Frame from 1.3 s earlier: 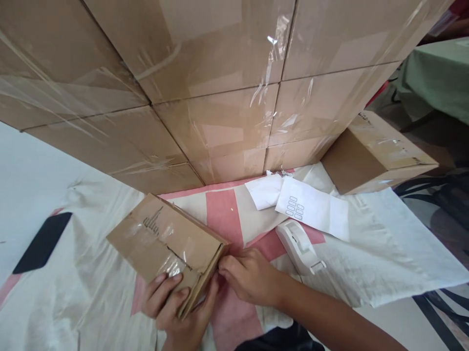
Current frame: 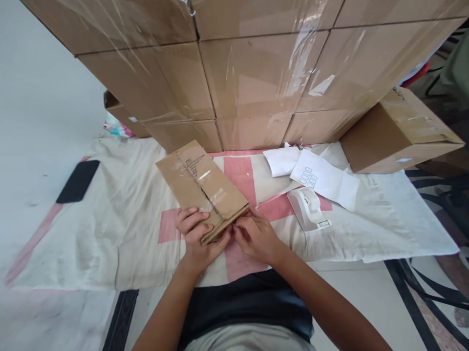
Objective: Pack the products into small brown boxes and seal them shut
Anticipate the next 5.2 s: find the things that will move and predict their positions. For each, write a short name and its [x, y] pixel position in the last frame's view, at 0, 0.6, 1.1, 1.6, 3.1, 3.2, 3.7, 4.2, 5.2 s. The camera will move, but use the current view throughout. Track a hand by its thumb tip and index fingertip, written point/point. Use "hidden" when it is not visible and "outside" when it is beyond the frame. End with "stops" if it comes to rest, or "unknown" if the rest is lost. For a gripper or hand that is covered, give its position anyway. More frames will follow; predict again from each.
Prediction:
small brown box with printed text: [202, 187] [203, 187] [202, 187] [201, 187] [201, 187] [205, 185] [209, 182] stops

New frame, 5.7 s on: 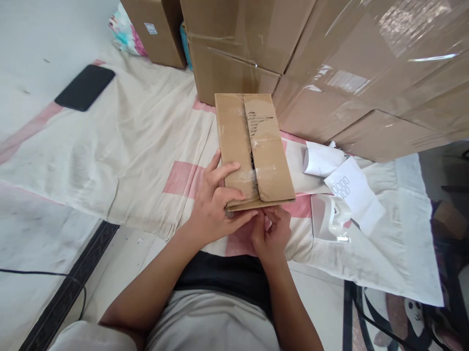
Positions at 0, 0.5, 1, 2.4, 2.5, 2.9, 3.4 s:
left hand: [254, 205]/[241, 198] [252, 204]/[242, 201] [252, 203]/[240, 201] [256, 210]/[246, 197] [256, 210]/[246, 196] [252, 211]/[242, 192] [232, 221]/[233, 188]
right hand: [259, 212]/[263, 207] [259, 211]/[263, 206] [259, 211]/[263, 207] [260, 208]/[277, 191] [259, 207]/[277, 191] [256, 204]/[267, 191] [221, 209]/[285, 189]

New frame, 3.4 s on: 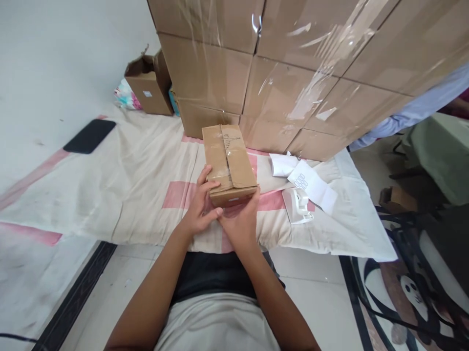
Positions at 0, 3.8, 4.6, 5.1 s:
small brown box with notched flaps: [150, 86] [193, 205] [223, 207] [223, 207]
pink soft product pack: [126, 97] [126, 97] [232, 162] [235, 169]
left hand: [223, 209]/[220, 186] [190, 160]/[201, 155] [219, 164]/[231, 145] [212, 159]/[239, 173]

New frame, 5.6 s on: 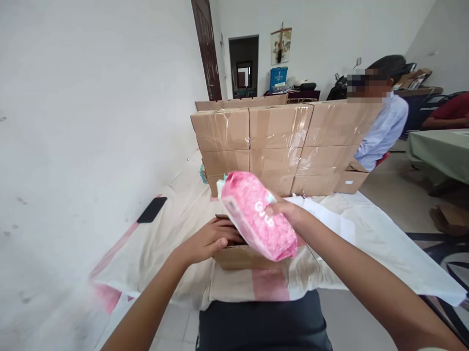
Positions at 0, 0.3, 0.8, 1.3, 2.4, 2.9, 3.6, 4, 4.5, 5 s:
small brown box with notched flaps: [242, 249] [238, 250] [241, 255] [243, 261] [262, 251] [270, 251] [267, 249] stops
pink soft product pack: [258, 215] [244, 206] [213, 221] [224, 220] [249, 253] [258, 252] hidden hidden hidden hidden
left hand: [230, 246]/[240, 249] [218, 263]/[219, 256] unknown
right hand: [264, 215]/[241, 193] [246, 214]/[239, 176] [233, 245]/[212, 194] [240, 249]/[227, 193] [265, 268]/[240, 236] [270, 265]/[252, 237] [298, 251]/[309, 222] [323, 235]/[323, 239] [320, 237]/[324, 244] [322, 250]/[323, 256]

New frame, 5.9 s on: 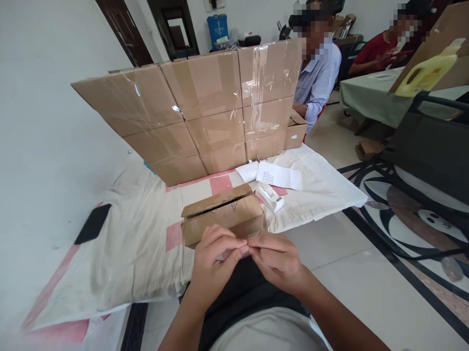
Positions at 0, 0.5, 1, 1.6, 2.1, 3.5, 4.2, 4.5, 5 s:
white label sheet: [279, 175] [279, 175] [279, 175] [279, 175] [280, 182] [274, 244] [262, 242] [286, 219] [299, 186]
strip of clear tape: [247, 248] hidden hidden [221, 219] stops
small white sticker label: hidden hidden hidden hidden hidden hidden [253, 251] [277, 280] [254, 239]
left hand: [246, 244]/[247, 247] [204, 238]/[207, 244] [225, 210]/[213, 201] [223, 224]/[217, 197] [232, 244]/[238, 238] [254, 239]/[257, 237] [247, 241]/[252, 242] [263, 271]/[271, 278] [245, 245]/[240, 241]
right hand: [253, 250]/[261, 273] [252, 210]/[253, 190] [249, 208]/[239, 195] [256, 201]/[248, 189] [284, 173]/[283, 173] [275, 237]/[274, 248] [266, 240]/[267, 250] [289, 195]/[293, 206] [269, 219]/[267, 201]

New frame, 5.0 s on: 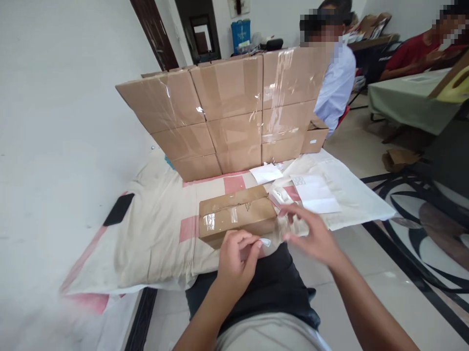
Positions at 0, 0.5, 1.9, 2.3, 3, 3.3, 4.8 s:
small brown box with notched flaps: [237, 214] [235, 215] [231, 216] [372, 168] hidden hidden hidden
small white sticker label: [265, 241] [272, 223] hidden hidden hidden hidden hidden
small brown box with notched flaps: hidden hidden [141, 158] [141, 158] [141, 158] [139, 156] [200, 218]
teal and yellow soft pack: hidden hidden [134, 175] [134, 175] [134, 175] [133, 171] [163, 269]
left hand: [256, 245]/[251, 240] [224, 217]/[227, 202] [215, 224]/[221, 207] [176, 240]/[170, 219] [142, 171]/[128, 172] [130, 160]/[125, 158] [137, 255]/[133, 240]
right hand: [281, 222]/[280, 205] [278, 221]/[275, 227] [247, 252]/[258, 204] [360, 197]/[429, 179] [214, 160]/[208, 148] [141, 174]/[133, 155] [240, 216]/[228, 223]

